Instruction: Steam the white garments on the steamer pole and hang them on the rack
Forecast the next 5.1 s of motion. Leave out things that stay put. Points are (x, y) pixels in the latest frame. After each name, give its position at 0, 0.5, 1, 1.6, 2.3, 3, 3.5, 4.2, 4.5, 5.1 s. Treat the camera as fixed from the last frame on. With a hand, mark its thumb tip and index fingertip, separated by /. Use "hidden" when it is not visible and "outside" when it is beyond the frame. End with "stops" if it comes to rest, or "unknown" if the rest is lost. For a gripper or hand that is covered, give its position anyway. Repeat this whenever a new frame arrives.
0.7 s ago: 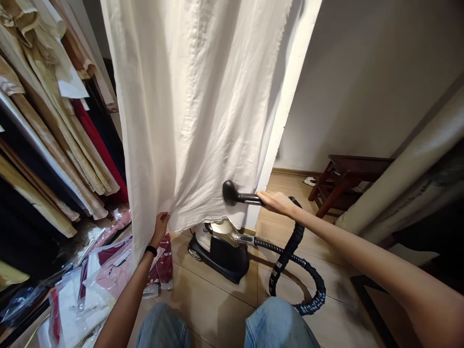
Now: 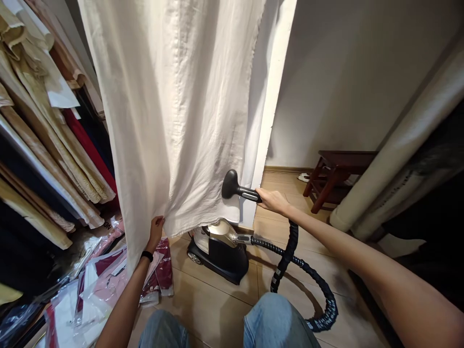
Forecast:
black steamer head with hose: (231, 185) (234, 183) (224, 191) (227, 200) (201, 173) (227, 98) (215, 181) (224, 122) (222, 134) (218, 170)
long white garment: (178, 116) (172, 117) (174, 118) (174, 118) (183, 117) (185, 118) (186, 110) (186, 112) (184, 111) (180, 110)
left hand: (165, 218)/(164, 218) (166, 218)/(164, 218) (167, 218)/(165, 219) (166, 219)/(165, 219) (169, 220)/(168, 220) (172, 223)/(173, 222) (176, 222)/(176, 221) stops
right hand: (260, 202)/(257, 200) (262, 201)/(260, 197) (253, 209)/(250, 205) (256, 212)/(253, 207) (228, 195)/(228, 189) (235, 144)/(245, 137) (225, 213)/(228, 207) (228, 160)/(235, 157) (225, 170)/(231, 167) (221, 199)/(228, 199)

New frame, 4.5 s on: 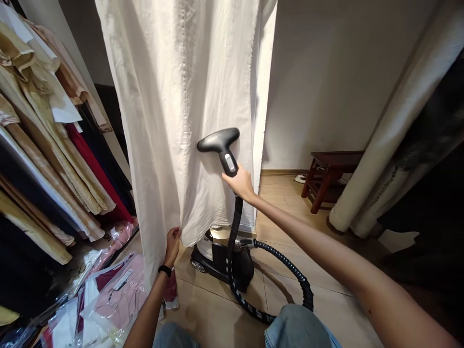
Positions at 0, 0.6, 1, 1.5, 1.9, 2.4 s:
black steamer head with hose: (220, 141) (218, 174) (234, 106) (222, 196) (206, 188) (208, 164)
long white garment: (183, 121) (179, 120) (169, 122) (163, 121) (168, 112) (186, 113)
left hand: (182, 229)/(181, 228) (180, 227)/(178, 228) (172, 228)/(170, 229) (165, 226)/(163, 227) (169, 228)/(168, 227) (179, 226)/(177, 227)
right hand: (224, 174)/(230, 171) (222, 202)/(229, 202) (233, 146)/(241, 145) (225, 223)/(230, 223) (212, 217)/(217, 216) (209, 195)/(215, 195)

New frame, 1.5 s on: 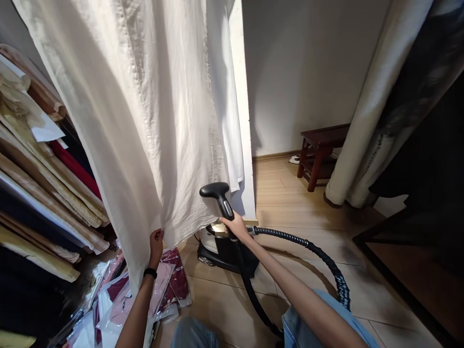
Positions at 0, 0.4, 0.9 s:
black steamer head with hose: (215, 191) (197, 186) (195, 162)
long white garment: (145, 126) (149, 116) (167, 115)
left hand: (164, 230)/(163, 231) (168, 230)/(167, 230) (177, 228)/(176, 228)
right hand: (221, 217)/(226, 217) (207, 213)/(212, 212) (200, 193)/(207, 191)

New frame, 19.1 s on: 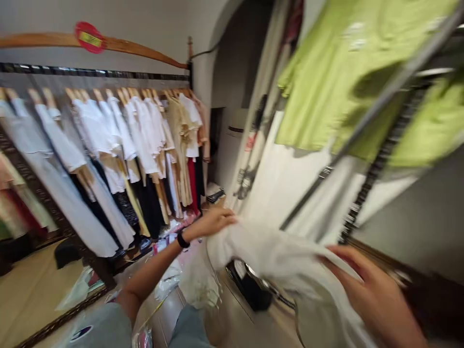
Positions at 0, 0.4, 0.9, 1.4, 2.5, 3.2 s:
long white garment: (272, 266) (313, 275) (322, 268) (275, 249) (160, 228) (141, 284)
left hand: (240, 222)/(236, 226) (278, 197)/(268, 206) (270, 217)/(257, 210) (250, 204)/(249, 200) (97, 214)/(98, 216) outside/(23, 329)
right hand: (328, 258)/(329, 259) (367, 275)/(354, 264) (420, 259)/(419, 259) (345, 251)/(334, 261) unknown

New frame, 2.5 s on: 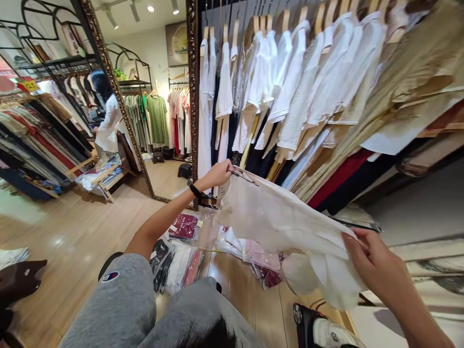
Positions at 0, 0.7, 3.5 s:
long white garment: (290, 227) (248, 260) outside
left hand: (232, 169)/(232, 171) (179, 237)/(184, 217) outside

